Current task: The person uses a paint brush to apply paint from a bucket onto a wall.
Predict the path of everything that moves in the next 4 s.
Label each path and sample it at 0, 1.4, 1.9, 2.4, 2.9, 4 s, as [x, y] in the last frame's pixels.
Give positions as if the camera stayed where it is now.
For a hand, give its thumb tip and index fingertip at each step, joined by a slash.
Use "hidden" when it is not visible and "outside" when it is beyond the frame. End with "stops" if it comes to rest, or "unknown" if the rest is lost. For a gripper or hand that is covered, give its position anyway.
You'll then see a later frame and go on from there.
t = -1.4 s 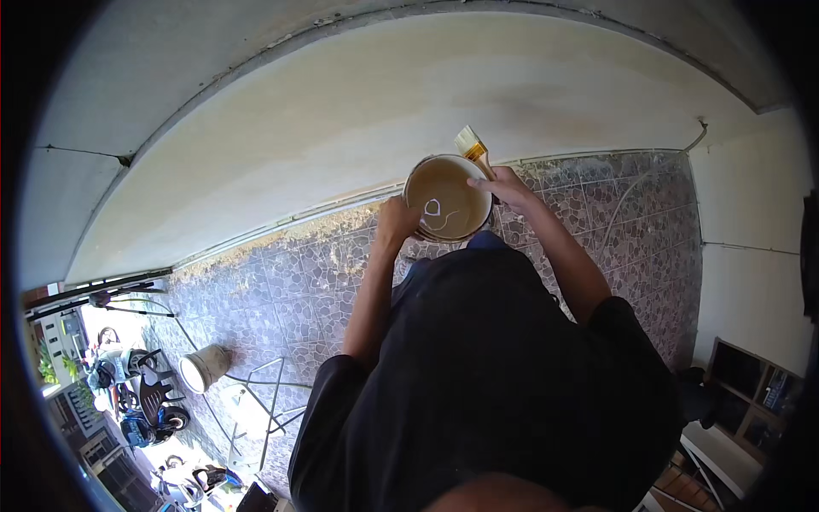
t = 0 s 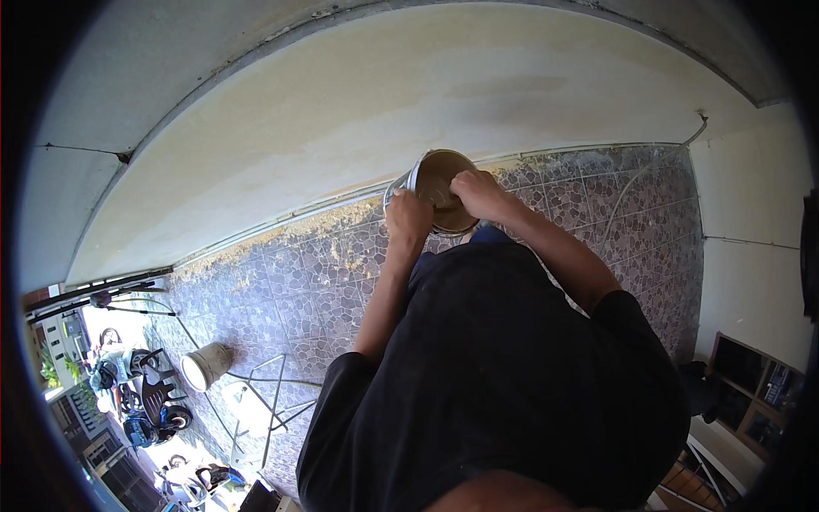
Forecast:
paint bucket with beige paint: [438, 192] [445, 190] [442, 191] [443, 188] [440, 189] [408, 196]
paint brush with orange band: [444, 198] [452, 196] [455, 210] [456, 197] [459, 189] [444, 106]
left hand: [415, 204]/[400, 197] [419, 199]/[409, 196] [418, 200]/[405, 196] [422, 200]/[407, 197] [414, 200]/[408, 201] [384, 215]/[380, 224]
right hand: [460, 193]/[460, 194] [473, 204]/[473, 206] [478, 212]/[476, 212] [477, 208]/[475, 205] [477, 202]/[477, 194] [457, 122]/[457, 114]

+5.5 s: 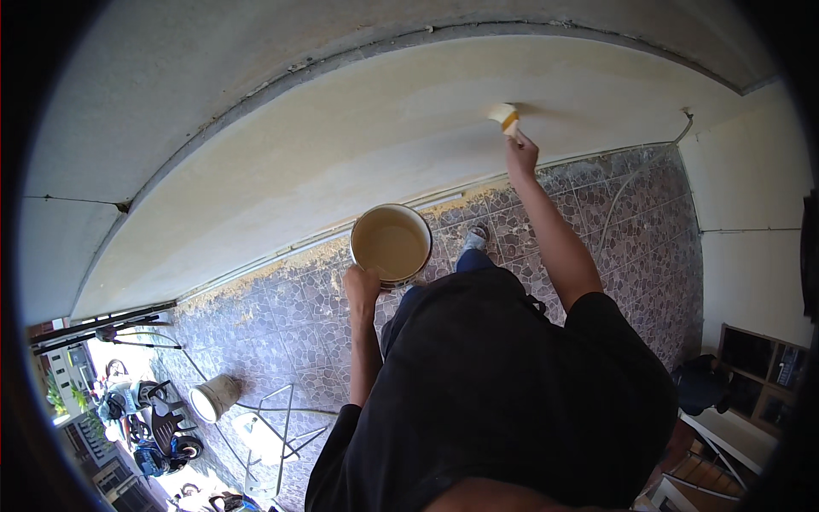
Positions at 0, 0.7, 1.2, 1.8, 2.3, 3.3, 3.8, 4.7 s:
paint bucket with beige paint: [392, 244] [392, 240] [395, 242] [405, 234] [417, 223] [413, 227] [412, 223] [421, 219]
paint brush with orange band: [509, 122] [460, 117] [391, 137] [559, 99] [558, 96] [573, 112] [572, 119] [535, 139]
left hand: [371, 268]/[370, 275] [372, 262]/[371, 270] [376, 263]/[373, 270] [381, 256]/[376, 261] [394, 239]/[386, 244] [391, 244]/[384, 252] [389, 238]/[382, 248] [398, 234]/[390, 245]
right hand: [508, 137]/[512, 125] [469, 135]/[470, 119] [398, 163]/[399, 148] [550, 112]/[553, 105] [553, 113]/[557, 106] [559, 124]/[563, 117] [557, 130]/[561, 123] [538, 151]/[534, 165]

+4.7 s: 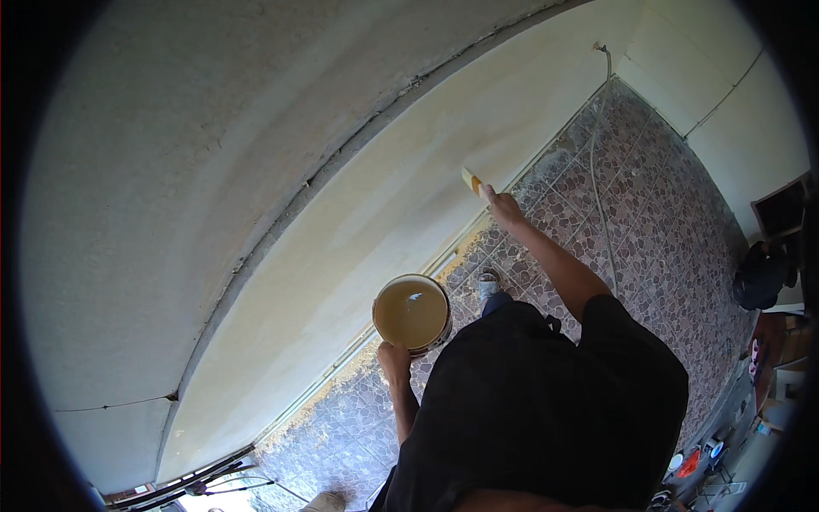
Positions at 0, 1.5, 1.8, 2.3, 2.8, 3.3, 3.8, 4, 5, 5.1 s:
paint bucket with beige paint: [412, 314] [411, 314] [413, 309] [415, 312] [417, 306] [419, 298] [420, 303] stops
paint brush with orange band: [476, 184] [448, 170] [454, 136] [441, 142] [431, 158] [439, 283] [422, 295] [424, 296] [429, 311] [427, 307]
left hand: [399, 337]/[398, 347] [396, 335]/[395, 345] [398, 333]/[398, 339] [400, 332]/[400, 341] [399, 328]/[399, 335] [397, 321]/[396, 321] stops
right hand: [484, 194]/[489, 207] [460, 185]/[453, 175] [457, 158]/[459, 142] [453, 162]/[453, 145] [442, 178]/[441, 163] [456, 273]/[456, 266] [433, 290]/[433, 289] [436, 288]/[436, 285] [441, 307]/[440, 307] [440, 303]/[440, 304]

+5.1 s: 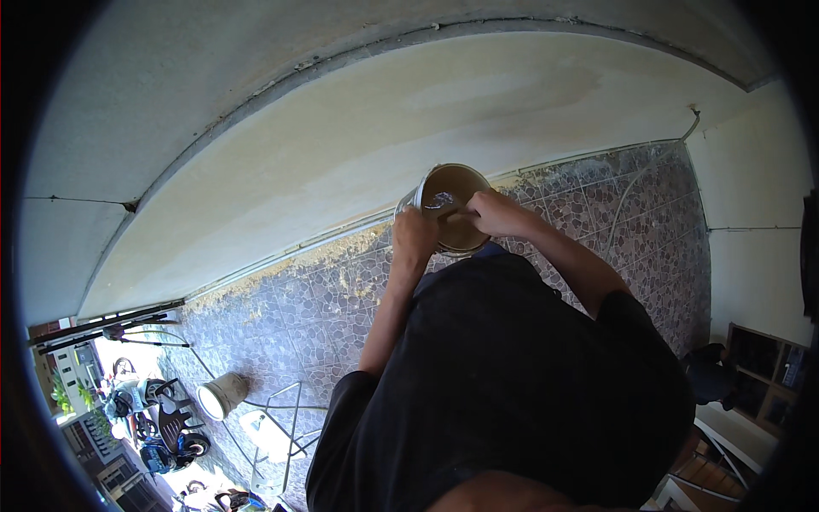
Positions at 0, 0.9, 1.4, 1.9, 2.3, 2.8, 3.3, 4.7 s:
paint bucket with beige paint: [449, 210] [448, 211] [446, 212] [449, 213] [444, 212] [427, 213] [414, 221] [415, 230]
paint brush with orange band: [456, 215] [458, 224] [458, 222] [451, 225] [456, 217] [447, 161] [482, 118] [559, 103]
left hand: [424, 220]/[416, 219] [421, 225]/[415, 224] [421, 223]/[416, 223] [421, 224]/[415, 225] [415, 223]/[409, 226] [397, 229]/[393, 234] [385, 239]/[381, 243] [387, 250]/[383, 252]
right hand: [471, 218]/[468, 219] [473, 228]/[472, 226] [472, 228]/[463, 226] [472, 226]/[472, 225] [473, 223]/[476, 232] [461, 176]/[458, 177] [484, 128]/[483, 127] [550, 112]/[547, 109]

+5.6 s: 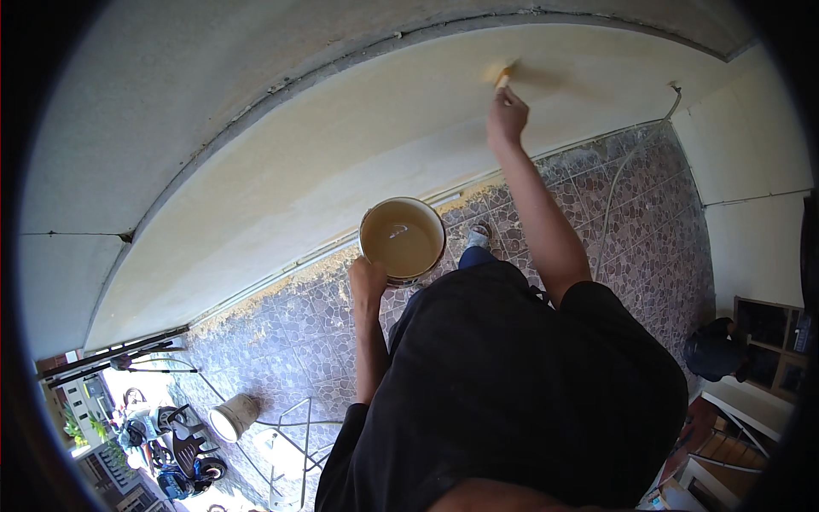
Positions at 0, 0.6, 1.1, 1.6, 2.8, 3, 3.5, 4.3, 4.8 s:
paint bucket with beige paint: [402, 239] [404, 242] [410, 240] [423, 234] [410, 242] [398, 244] [362, 276] [359, 275] [384, 257]
paint brush with orange band: [504, 77] [519, 75] [375, 135] [559, 62] [379, 137] [410, 126] [403, 141] [439, 133] [541, 128]
left hand: [377, 260]/[374, 266] [378, 265]/[375, 269] [383, 261]/[379, 265] [394, 251]/[388, 256] [383, 258]/[380, 264] [371, 266]/[368, 272] [342, 303]/[344, 306] [339, 303]/[340, 305] [364, 282]/[362, 288]
right hand: [501, 92]/[499, 89] [530, 85]/[525, 83] [404, 139]/[401, 132] [563, 75]/[559, 75] [399, 147]/[401, 139] [426, 143]/[424, 135] [393, 160]/[396, 158] [430, 154]/[436, 142] [523, 138]/[528, 131]

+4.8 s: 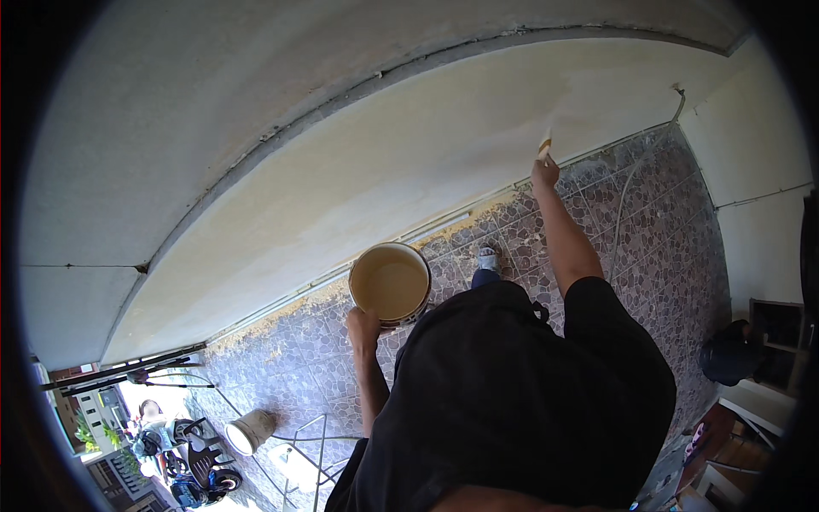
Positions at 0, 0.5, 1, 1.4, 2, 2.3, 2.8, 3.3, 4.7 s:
paint bucket with beige paint: [389, 283] [427, 262] [437, 262] [440, 266] [447, 270] [445, 279] [459, 280] [488, 267] [529, 231]
paint brush with orange band: [545, 146] [443, 175] [551, 128] [487, 157] [459, 172] [584, 130] [508, 174] [572, 127] [545, 126]
left hand: [370, 308]/[369, 313] [409, 284]/[405, 293] [422, 290]/[419, 295] [426, 293]/[421, 299] [432, 299]/[427, 302] [432, 310]/[428, 313] [445, 308]/[439, 312] [479, 296]/[472, 301] [522, 257]/[513, 262]
right hand: [527, 157]/[532, 150] [460, 191]/[454, 178] [547, 145]/[553, 137] [498, 177]/[495, 166] [481, 181]/[475, 167] [568, 140]/[572, 130] [516, 184]/[514, 180] [566, 134]/[565, 131] [555, 138]/[551, 129]

